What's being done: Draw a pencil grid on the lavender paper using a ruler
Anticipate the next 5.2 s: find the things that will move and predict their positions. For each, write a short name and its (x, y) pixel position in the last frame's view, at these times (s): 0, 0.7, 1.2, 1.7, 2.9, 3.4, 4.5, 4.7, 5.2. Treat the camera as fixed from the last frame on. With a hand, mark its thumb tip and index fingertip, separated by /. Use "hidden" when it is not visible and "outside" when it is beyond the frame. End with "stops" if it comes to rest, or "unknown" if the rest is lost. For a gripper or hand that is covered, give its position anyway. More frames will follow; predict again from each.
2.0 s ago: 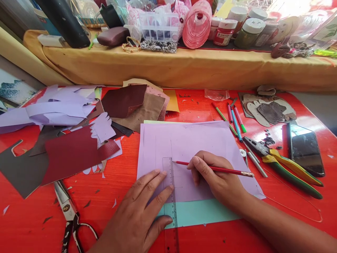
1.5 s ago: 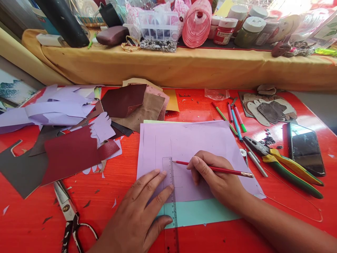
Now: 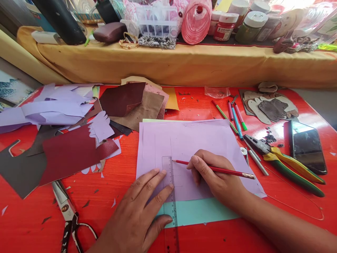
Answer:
clear plastic ruler: (170, 203) (170, 203) (170, 203) (170, 203) (170, 203) (172, 209) (164, 211) stops
left hand: (168, 210)/(172, 185) (168, 211)/(173, 186) (168, 211)/(172, 186) (169, 210)/(173, 186) (167, 210)/(172, 186) (167, 212)/(169, 187) (157, 204)/(160, 186) (159, 206)/(161, 186) (160, 210)/(162, 186)
right hand: (191, 155)/(190, 173) (191, 156)/(190, 172) (192, 156)/(191, 172) (191, 157)/(190, 173) (192, 154)/(191, 171) (198, 151)/(194, 168) (199, 153)/(194, 168) (195, 154)/(192, 170) (193, 156)/(191, 171)

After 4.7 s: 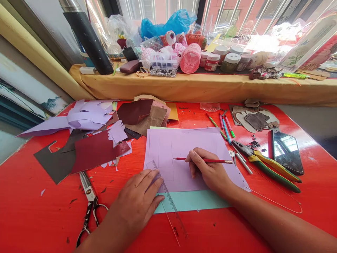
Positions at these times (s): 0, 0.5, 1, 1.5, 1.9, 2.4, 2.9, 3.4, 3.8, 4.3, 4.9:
red pencil: (203, 160) (202, 160) (203, 161) (203, 159) (201, 159) (202, 159) (201, 159) (201, 159) (202, 159) (196, 162) (187, 157)
clear plastic ruler: (165, 198) (166, 198) (154, 199) (151, 195) stops
left hand: (160, 192)/(163, 179) (162, 195)/(163, 179) (156, 191)/(158, 175) (151, 186)/(156, 173) (154, 189)/(155, 174) stops
right hand: (188, 149)/(187, 163) (186, 150)/(186, 165) (187, 150)/(186, 164) (187, 149)/(187, 165) (185, 149)/(186, 165) (184, 151)/(186, 167) (184, 150)/(187, 167) (184, 150)/(186, 167) (187, 149)/(187, 164) (177, 150)/(178, 169) (172, 148)/(173, 163)

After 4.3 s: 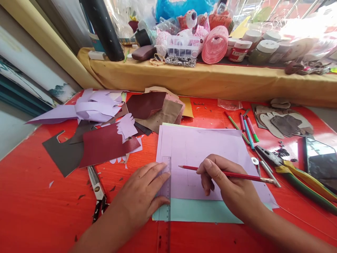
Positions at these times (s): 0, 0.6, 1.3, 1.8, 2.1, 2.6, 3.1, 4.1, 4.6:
red pencil: (225, 174) (209, 164) (209, 165) (208, 166) (208, 167) (208, 167) stops
right hand: (202, 157)/(199, 177) (192, 152)/(190, 168) (190, 153)/(188, 170) (189, 154)/(188, 171) (188, 155)/(187, 171) (188, 155)/(187, 171) (187, 154)/(185, 169) stops

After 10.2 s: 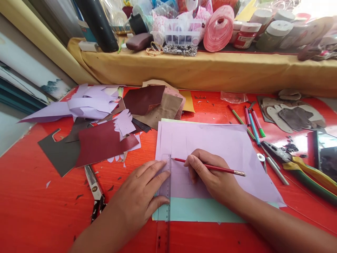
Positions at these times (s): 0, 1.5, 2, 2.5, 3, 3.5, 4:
red pencil: (208, 167) (239, 188) (238, 179) (249, 159) (236, 149) (235, 146) (234, 148)
clear plastic ruler: (164, 200) (190, 188) (191, 179) (196, 176) (197, 175) (197, 179) (197, 184)
left hand: (168, 194)/(169, 174) (178, 187)/(176, 169) (179, 192)/(174, 172) (185, 199)/(177, 171) (185, 200)/(179, 171) (184, 199)/(178, 176) (179, 198)/(176, 181)
right hand: (187, 155)/(187, 170) (221, 170)/(211, 184) (223, 161)/(212, 174) (235, 142)/(222, 156) (221, 134)/(212, 148) (222, 133)/(214, 146) (217, 136)/(212, 151)

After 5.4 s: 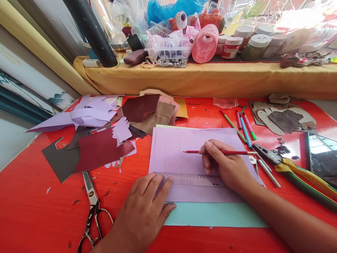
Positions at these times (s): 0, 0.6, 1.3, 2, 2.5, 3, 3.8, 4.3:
red pencil: (219, 153) (219, 154) (219, 155) (218, 155) (218, 155) (220, 153) (219, 159) (219, 160)
clear plastic ruler: (188, 179) (188, 180) (188, 180) (188, 179) (187, 179) (189, 178) (190, 171) (191, 170)
right hand: (203, 142)/(200, 155) (202, 142)/(200, 157) (200, 143)/(199, 158) (200, 144)/(198, 159) (200, 144)/(198, 159) (202, 141)/(200, 156) (201, 146)/(198, 162) (200, 147)/(198, 163)

